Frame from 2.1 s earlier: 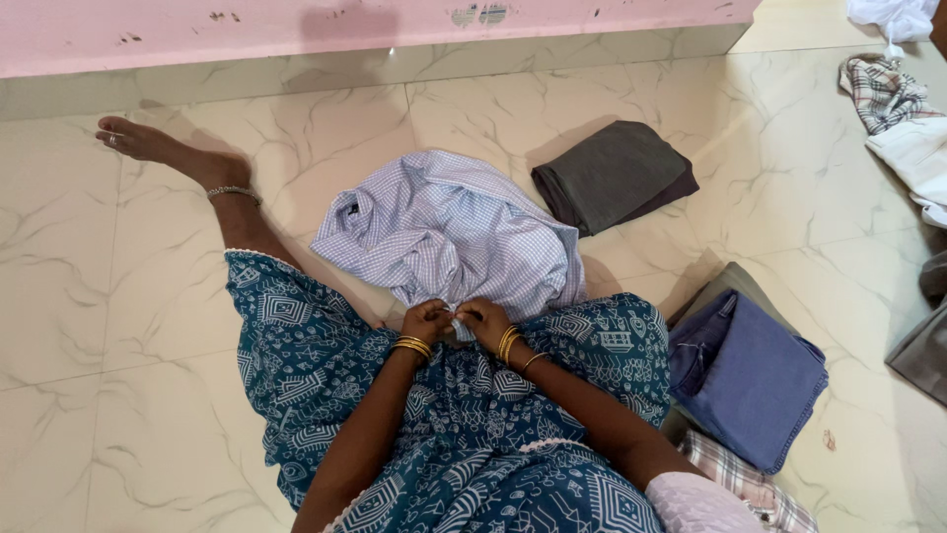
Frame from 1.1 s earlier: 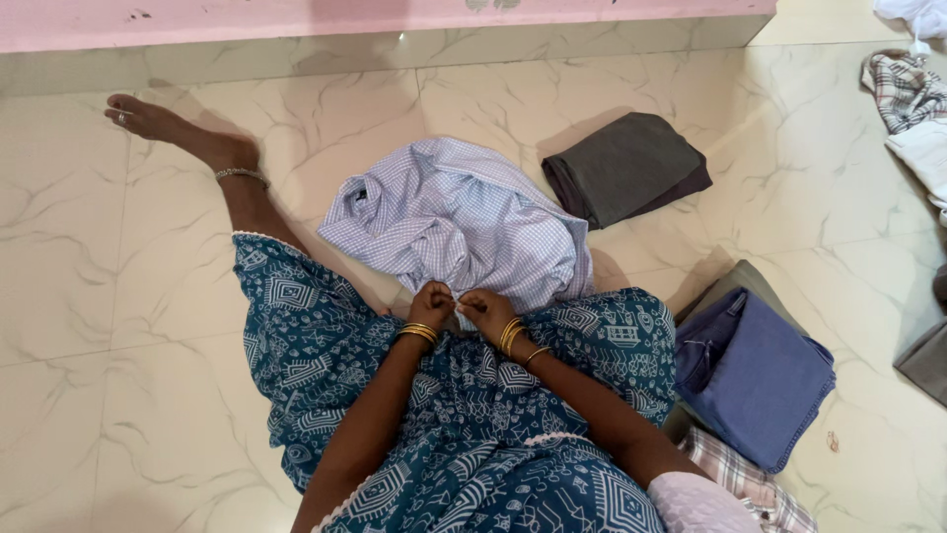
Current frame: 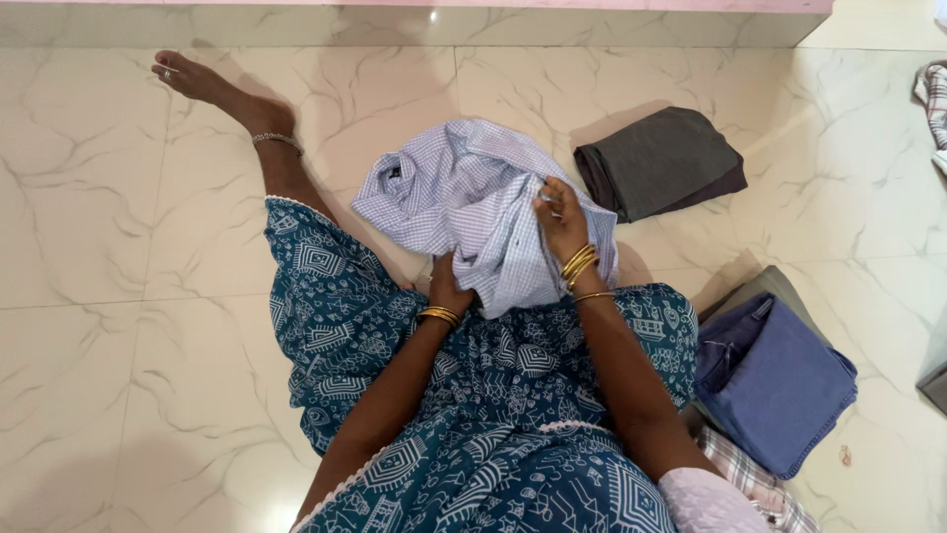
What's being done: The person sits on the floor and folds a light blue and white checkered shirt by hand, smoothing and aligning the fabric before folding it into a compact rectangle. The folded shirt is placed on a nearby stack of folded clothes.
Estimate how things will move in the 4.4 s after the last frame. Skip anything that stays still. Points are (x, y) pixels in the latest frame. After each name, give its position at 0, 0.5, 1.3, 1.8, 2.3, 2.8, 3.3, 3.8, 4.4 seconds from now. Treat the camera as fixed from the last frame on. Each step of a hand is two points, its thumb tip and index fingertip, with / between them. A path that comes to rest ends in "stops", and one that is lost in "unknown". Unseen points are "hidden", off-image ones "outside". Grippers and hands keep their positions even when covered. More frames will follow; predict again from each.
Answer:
light blue and white checkered shirt: (485, 210) (480, 205) (464, 211) stops
left hand: (474, 287)/(451, 248) (485, 275)/(479, 244) (460, 270)/(463, 256) (472, 273)/(472, 272) (470, 270)/(467, 275) (467, 274)/(469, 273) (470, 277)/(464, 285) (469, 272)/(468, 277) (402, 247)/(393, 240)
right hand: (536, 201)/(548, 182) (491, 270)/(508, 250) (502, 260)/(506, 259) (478, 272)/(482, 267) (476, 278)/(478, 272) (471, 280)/(473, 280) (468, 281)/(476, 279) (470, 278)/(475, 273) (467, 274)/(489, 251)

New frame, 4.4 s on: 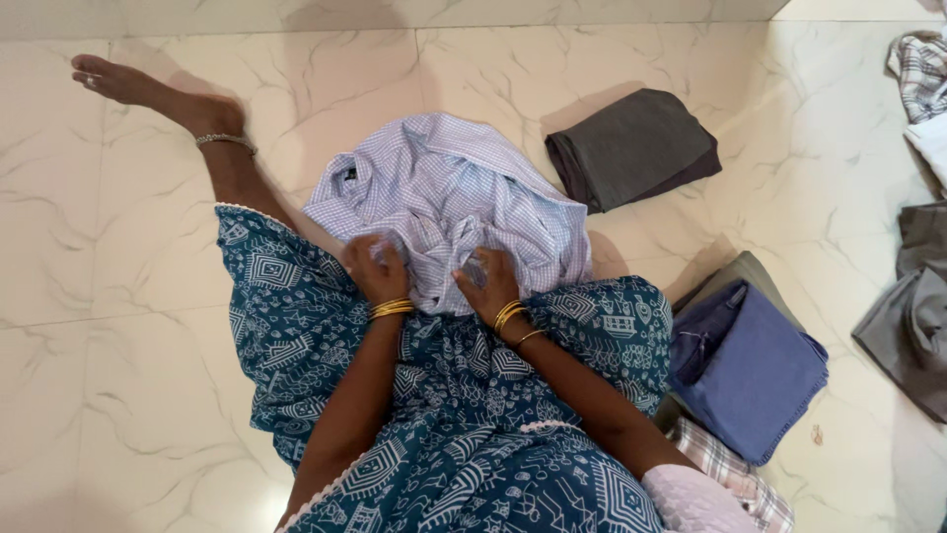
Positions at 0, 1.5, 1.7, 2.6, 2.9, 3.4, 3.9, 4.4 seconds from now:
light blue and white checkered shirt: (451, 207) (440, 229) (437, 237) (440, 235) (404, 221) (423, 171) stops
folded dark gray clothes: (633, 148) (633, 148) (633, 148) (633, 148) (633, 148) (642, 165) (666, 172) (674, 170)
left hand: (388, 249)/(378, 242) (364, 258)/(347, 261) (365, 260)/(347, 262) (294, 258)/(300, 244) (249, 142)/(243, 113) (408, 283)/(385, 256) (410, 310)/(400, 270) (406, 293)/(403, 272)
right hand: (457, 276)/(479, 252) (506, 279)/(502, 243) (500, 284)/(489, 255) (512, 269)/(519, 242) (533, 228)/(535, 198) (564, 219)/(563, 191) (573, 222)/(617, 216) (463, 313)/(465, 299)

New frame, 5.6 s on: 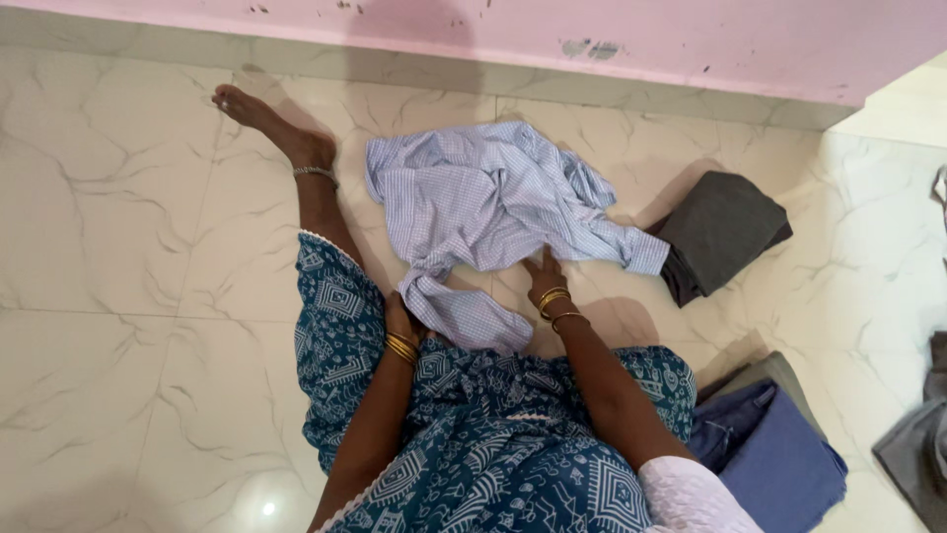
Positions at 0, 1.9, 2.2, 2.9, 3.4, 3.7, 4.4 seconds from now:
light blue and white checkered shirt: (485, 207) (478, 291) (521, 92) (492, 198) (491, 212) stops
left hand: (401, 285)/(413, 275) (433, 271)/(417, 255) (331, 95)/(318, 79) (361, 307)/(371, 291) (357, 241)/(349, 244) (386, 215)/(350, 190) (422, 294)/(417, 275)
right hand: (536, 285)/(523, 258) (562, 306)/(559, 283) (738, 114)/(738, 93) (635, 297)/(628, 295) (641, 280)/(645, 282) (624, 255)/(640, 240) (581, 296)/(604, 275)

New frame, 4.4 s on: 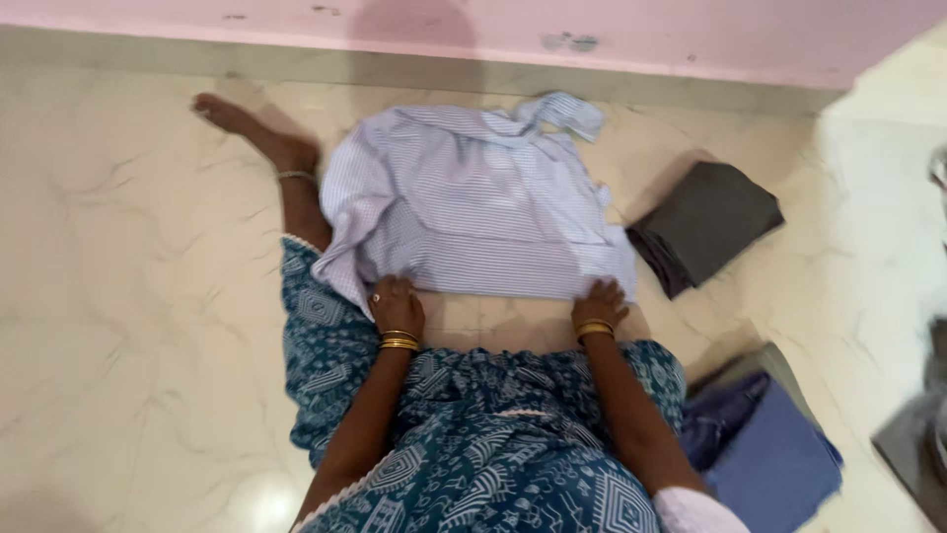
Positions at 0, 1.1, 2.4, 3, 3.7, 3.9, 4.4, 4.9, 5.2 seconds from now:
left hand: (414, 296)/(409, 277) (417, 248)/(428, 236) (401, 303)/(392, 271) (392, 293)/(372, 260) (359, 267)/(358, 260) (382, 274)/(373, 266) (379, 283)/(380, 279) (384, 281)/(383, 283) (387, 284)/(379, 282)
right hand: (577, 294)/(600, 271) (534, 324)/(544, 290) (536, 312)/(555, 282) (538, 315)/(561, 280) (549, 300)/(580, 287) (550, 296)/(572, 284) (647, 211)/(648, 199) (665, 216)/(668, 210) (616, 263)/(646, 243)

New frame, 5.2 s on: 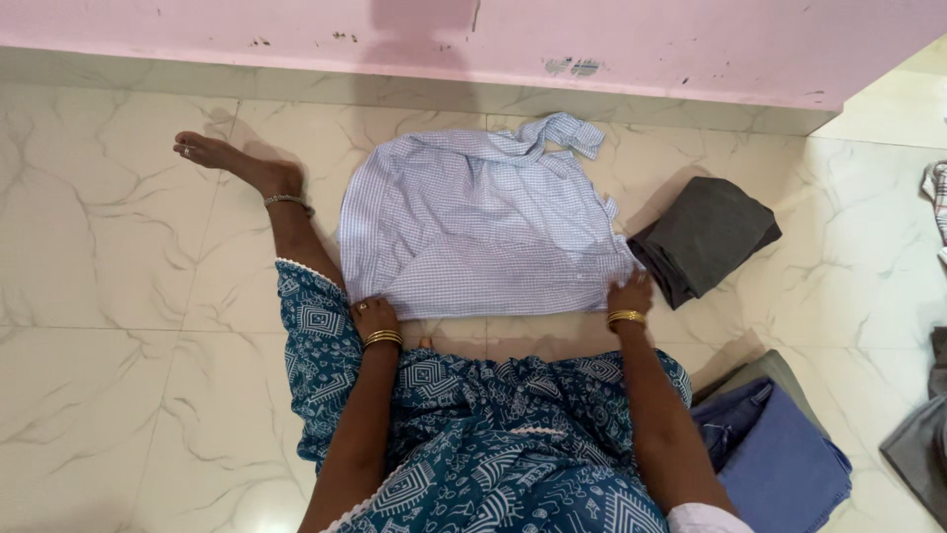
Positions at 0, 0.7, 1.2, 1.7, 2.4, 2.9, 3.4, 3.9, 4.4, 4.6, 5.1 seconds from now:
light blue and white checkered shirt: (485, 230) (478, 250) (479, 252) (474, 253) (464, 261) (477, 263) (471, 261) (481, 288) (477, 285) (478, 287) (488, 287)
left hand: (385, 299)/(377, 298) (416, 313)/(399, 293) (426, 331)/(406, 295) (435, 317)/(394, 280) (435, 347)/(390, 290) (442, 352)/(395, 295) (438, 346)/(392, 296) (369, 285)/(370, 293) (366, 293)/(373, 288) (363, 295)/(370, 291) (399, 268)/(382, 241)
right hand: (611, 276)/(639, 256) (531, 316)/(550, 291) (573, 292)/(602, 271) (588, 297)/(596, 299) (573, 217)/(581, 200) (538, 178)/(537, 155) (483, 202)/(489, 170) (505, 327)/(493, 315) (537, 238)/(566, 222) (566, 226)/(603, 210) (575, 276)/(598, 255)

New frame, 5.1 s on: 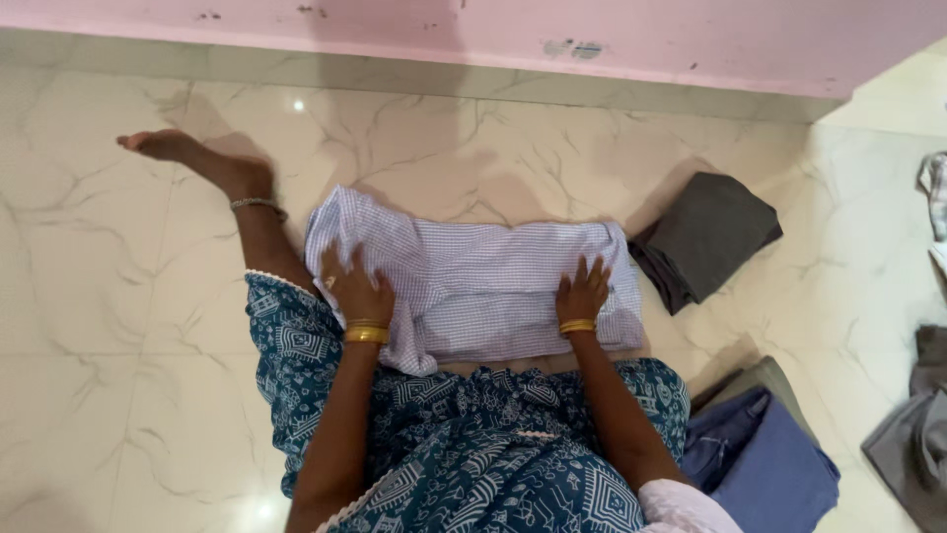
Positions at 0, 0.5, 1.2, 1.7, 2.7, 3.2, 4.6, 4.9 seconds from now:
light blue and white checkered shirt: (473, 290) (454, 296) (459, 296) (455, 287) (473, 281) (471, 275) (454, 278) (458, 283)
left hand: (378, 274)/(358, 246) (359, 263)/(332, 236) (364, 259)/(329, 234) (358, 272)/(327, 251) (331, 338)/(291, 319) stops
right hand: (564, 275)/(587, 253) (593, 242)/(587, 222) (603, 242)/(616, 232) (498, 295)/(516, 264) (429, 334)/(434, 318) (490, 292)/(489, 278) (524, 262)/(536, 248) (558, 291)/(551, 265)

